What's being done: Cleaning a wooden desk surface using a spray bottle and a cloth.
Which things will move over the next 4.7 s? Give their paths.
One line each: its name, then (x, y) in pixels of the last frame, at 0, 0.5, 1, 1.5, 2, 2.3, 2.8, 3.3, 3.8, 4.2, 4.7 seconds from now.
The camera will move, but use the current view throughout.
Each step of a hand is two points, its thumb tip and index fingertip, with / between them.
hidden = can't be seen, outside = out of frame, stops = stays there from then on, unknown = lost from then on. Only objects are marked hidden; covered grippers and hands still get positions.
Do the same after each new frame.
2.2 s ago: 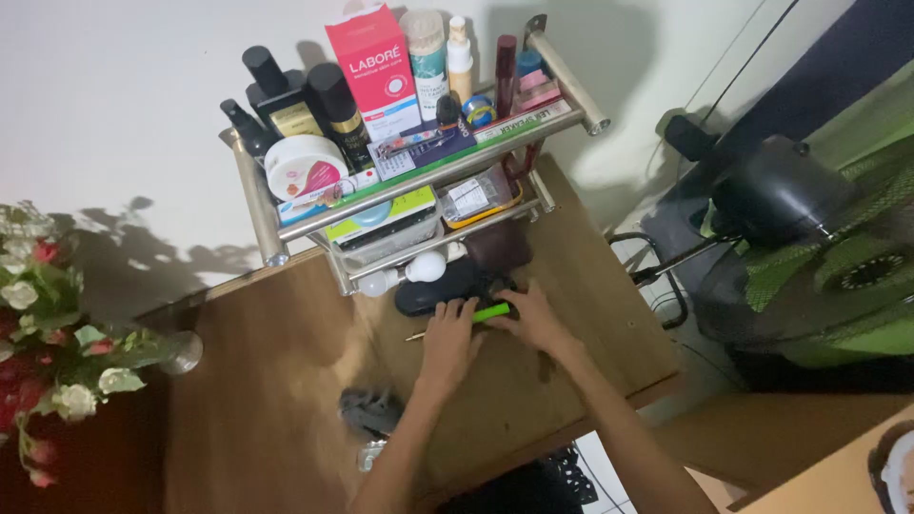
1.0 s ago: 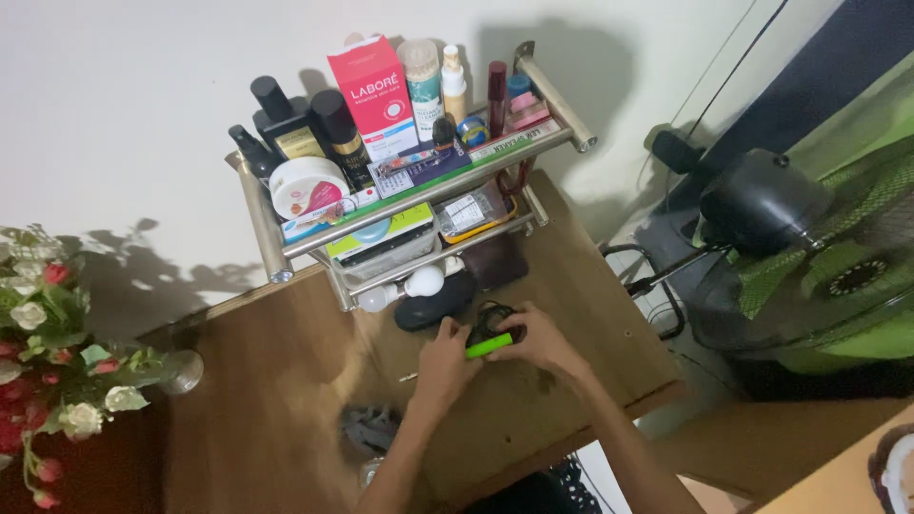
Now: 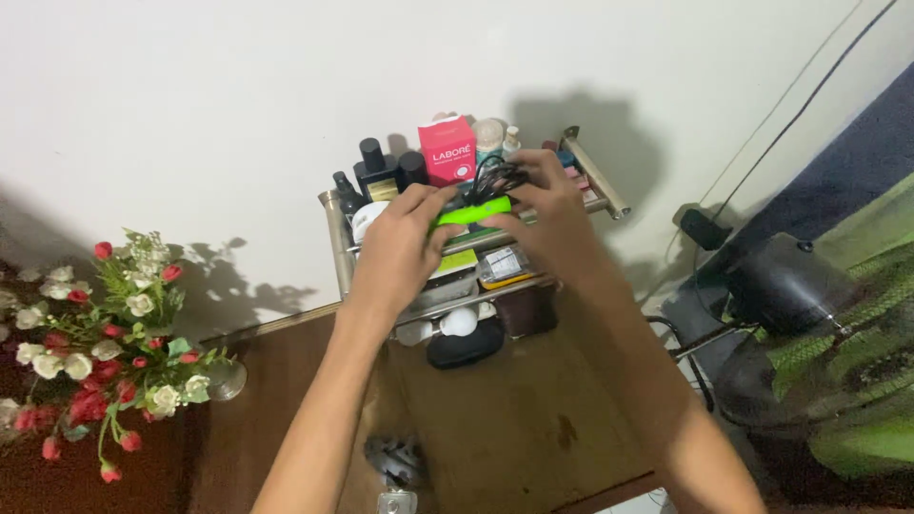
small clear spray bottle: (397, 503) (397, 503) (397, 503) (397, 503) (397, 503) (402, 498) (396, 489) (368, 484) (389, 479) (369, 476) (333, 462)
gray cloth: (396, 460) (396, 460) (396, 460) (396, 460) (398, 455) (388, 447) (394, 444) (440, 396) (478, 388) (490, 393) (493, 393)
left hand: (457, 230)/(455, 191) (446, 236)/(446, 201) (454, 243)/(441, 201) (433, 285)/(406, 240) (389, 469)/(370, 444) (428, 511)/(392, 482) (413, 497)/(381, 472) (382, 484)/(345, 454) (407, 467)/(386, 447) (382, 463)/(363, 450) (346, 450)/(326, 438)
right hand: (485, 219)/(496, 188) (478, 231)/(493, 212) (490, 213)/(495, 200) (494, 258)/(503, 251) (405, 440)/(398, 429) (408, 476)/(388, 462) (414, 465)/(386, 449) (439, 405)/(433, 384) (478, 422)/(461, 395) (503, 417)/(480, 389) (505, 416)/(483, 388)

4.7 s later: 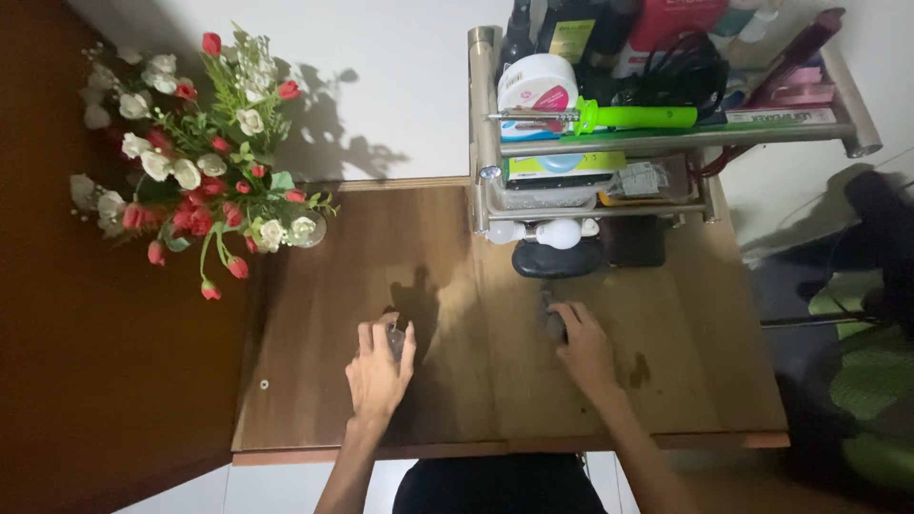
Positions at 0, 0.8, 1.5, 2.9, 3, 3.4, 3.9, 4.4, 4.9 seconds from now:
small clear spray bottle: (396, 341) (372, 340) (391, 342) (410, 334) (408, 335) (411, 335) (432, 338) (407, 340) (404, 351)
gray cloth: (553, 320) (556, 320) (557, 317) (553, 318) (553, 318) (552, 319) (546, 312) (465, 274) (470, 279)
left hand: (410, 333)/(392, 317) (396, 330)/(377, 304) (392, 323)/(401, 314) (427, 333)/(408, 296) (423, 340)/(405, 304) (425, 345)/(413, 303) (447, 344)/(436, 313) (424, 347)/(409, 311) (421, 358)/(408, 321)
right hand: (567, 344)/(554, 311) (567, 342)/(558, 311) (565, 342)/(556, 310) (565, 345)/(555, 311) (562, 341)/(556, 308) (557, 344)/(560, 303) (562, 330)/(544, 290) (456, 319)/(463, 282) (485, 316)/(467, 286)

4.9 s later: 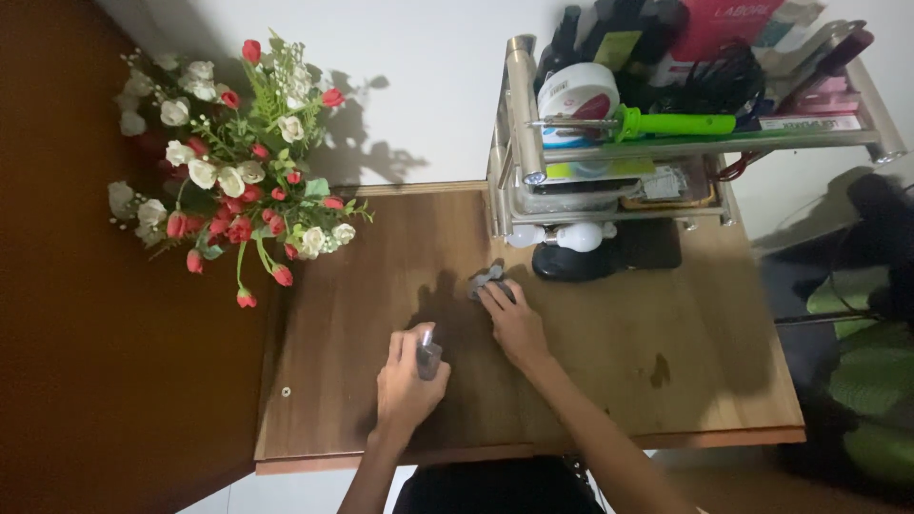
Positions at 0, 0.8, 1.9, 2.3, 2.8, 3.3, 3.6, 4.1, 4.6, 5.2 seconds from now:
small clear spray bottle: (428, 357) (424, 348) (485, 315) (485, 305) (482, 275) (474, 284) (458, 304) (450, 318) (456, 318) (440, 333)
gray cloth: (488, 284) (486, 256) (558, 346) (563, 345) (562, 345) (535, 326) (501, 259) (525, 285) (506, 265) (519, 306)
left hand: (440, 363)/(428, 326) (435, 354)/(425, 318) (496, 321)/(485, 285) (495, 313)/(481, 279) (489, 287)/(479, 254) (484, 294)/(472, 258) (469, 311)/(455, 276) (462, 322)/(446, 286) (468, 322)/(453, 287) (454, 335)/(436, 301)
right hand: (499, 321)/(483, 291) (493, 287)/(475, 259) (568, 381)/(550, 351) (577, 380)/(558, 348) (572, 380)/(556, 347) (544, 353)/(526, 323) (500, 292)/(493, 263) (528, 321)/(519, 285) (512, 294)/(503, 262) (531, 334)/(520, 299)

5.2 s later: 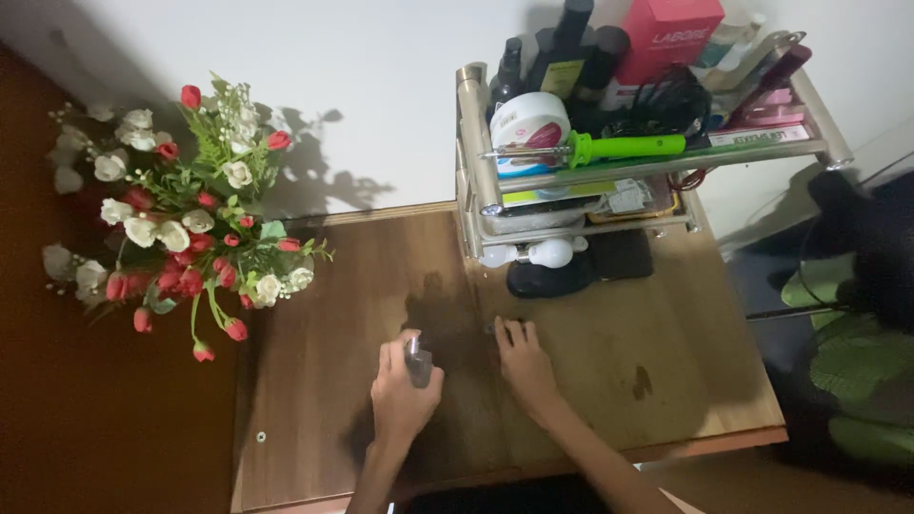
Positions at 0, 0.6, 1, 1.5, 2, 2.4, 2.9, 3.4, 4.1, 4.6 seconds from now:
small clear spray bottle: (418, 366) (414, 370) (400, 383) (382, 402) (372, 421) (372, 436) (407, 413) (475, 388) (478, 371) (512, 359)
gray cloth: (500, 328) (496, 356) (449, 310) (455, 380) (423, 319) (435, 430) (471, 367) (578, 332) (588, 379) (589, 387)
left hand: (433, 366)/(412, 333) (427, 370)/(408, 337) (413, 383)/(392, 349) (396, 402)/(373, 368) (387, 419)/(364, 386) (389, 439)/(367, 401) (420, 416)/(405, 373) (488, 394)/(481, 350) (500, 374)/(498, 342) (531, 363)/(534, 332)
right hand: (513, 356)/(500, 321) (509, 383)/(485, 354) (467, 336)/(447, 309) (471, 406)/(445, 386) (426, 327)/(424, 318) (457, 444)/(427, 428) (472, 381)/(466, 360) (585, 355)/(588, 334) (580, 386)/(592, 372) (582, 396)/(596, 383)

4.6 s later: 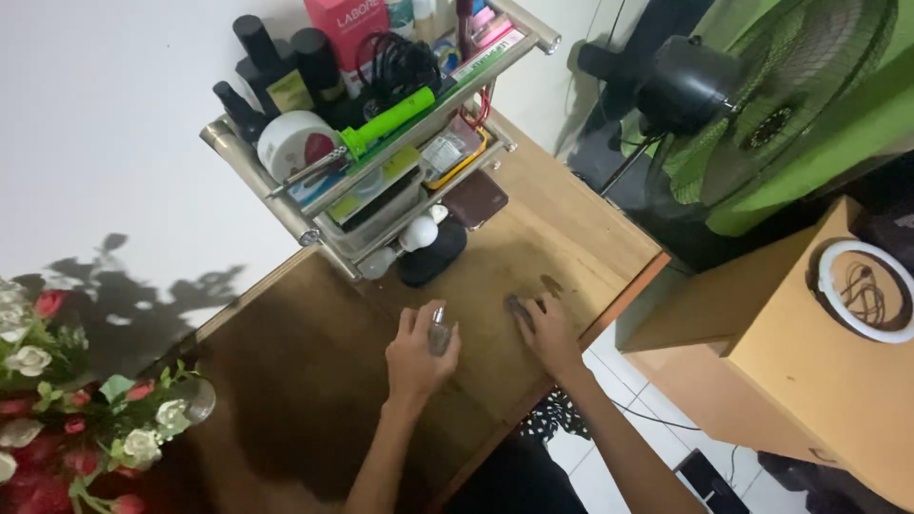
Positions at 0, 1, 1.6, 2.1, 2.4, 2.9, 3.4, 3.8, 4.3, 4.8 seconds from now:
small clear spray bottle: (438, 336) (418, 333) (425, 328) (412, 389) (430, 403) (402, 463) outside outside (441, 479) (422, 461)
gray cloth: (520, 310) (522, 310) (523, 307) (526, 309) (527, 314) (520, 364) (499, 413) (506, 406) (521, 395) (511, 406)
left hand: (455, 328)/(440, 302) (431, 326)/(415, 307) (438, 325)/(420, 298) (427, 389)/(414, 362) (441, 404)/(433, 379) (410, 457)/(403, 433) outside/(397, 484) outside/(423, 489) (449, 476)/(447, 454) (435, 456)/(426, 429)
right hand: (520, 320)/(523, 302) (520, 318)/(525, 303) (520, 316)/(529, 302) (523, 316)/(532, 301) (525, 317)/(531, 306) (514, 366)/(521, 351) (493, 415)/(501, 398) (499, 408)/(507, 393) (514, 401)/(522, 384) (507, 412)/(513, 398)

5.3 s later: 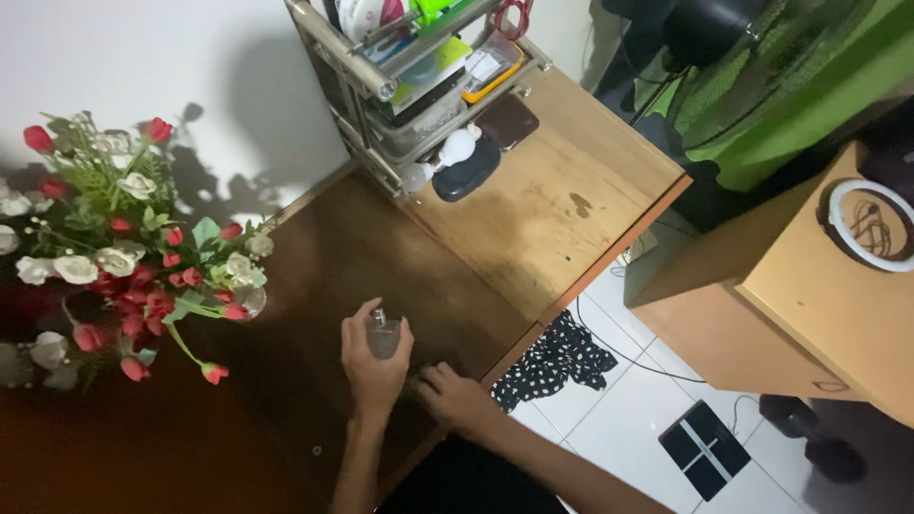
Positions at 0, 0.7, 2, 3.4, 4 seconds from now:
small clear spray bottle: (383, 337) (391, 348) (407, 354) (425, 348) (453, 324)
gray cloth: (421, 377) (424, 362) (445, 322) (503, 287) (495, 291)
left hand: (404, 322)/(378, 299) (411, 336)/(392, 311) (425, 340)/(407, 306) (446, 339)/(432, 306) (449, 296)/(457, 291)
right hand: (432, 407)/(419, 384) (423, 376)/(427, 365) (445, 329)/(448, 324) (508, 292)/(512, 289) (491, 297)/(499, 292)

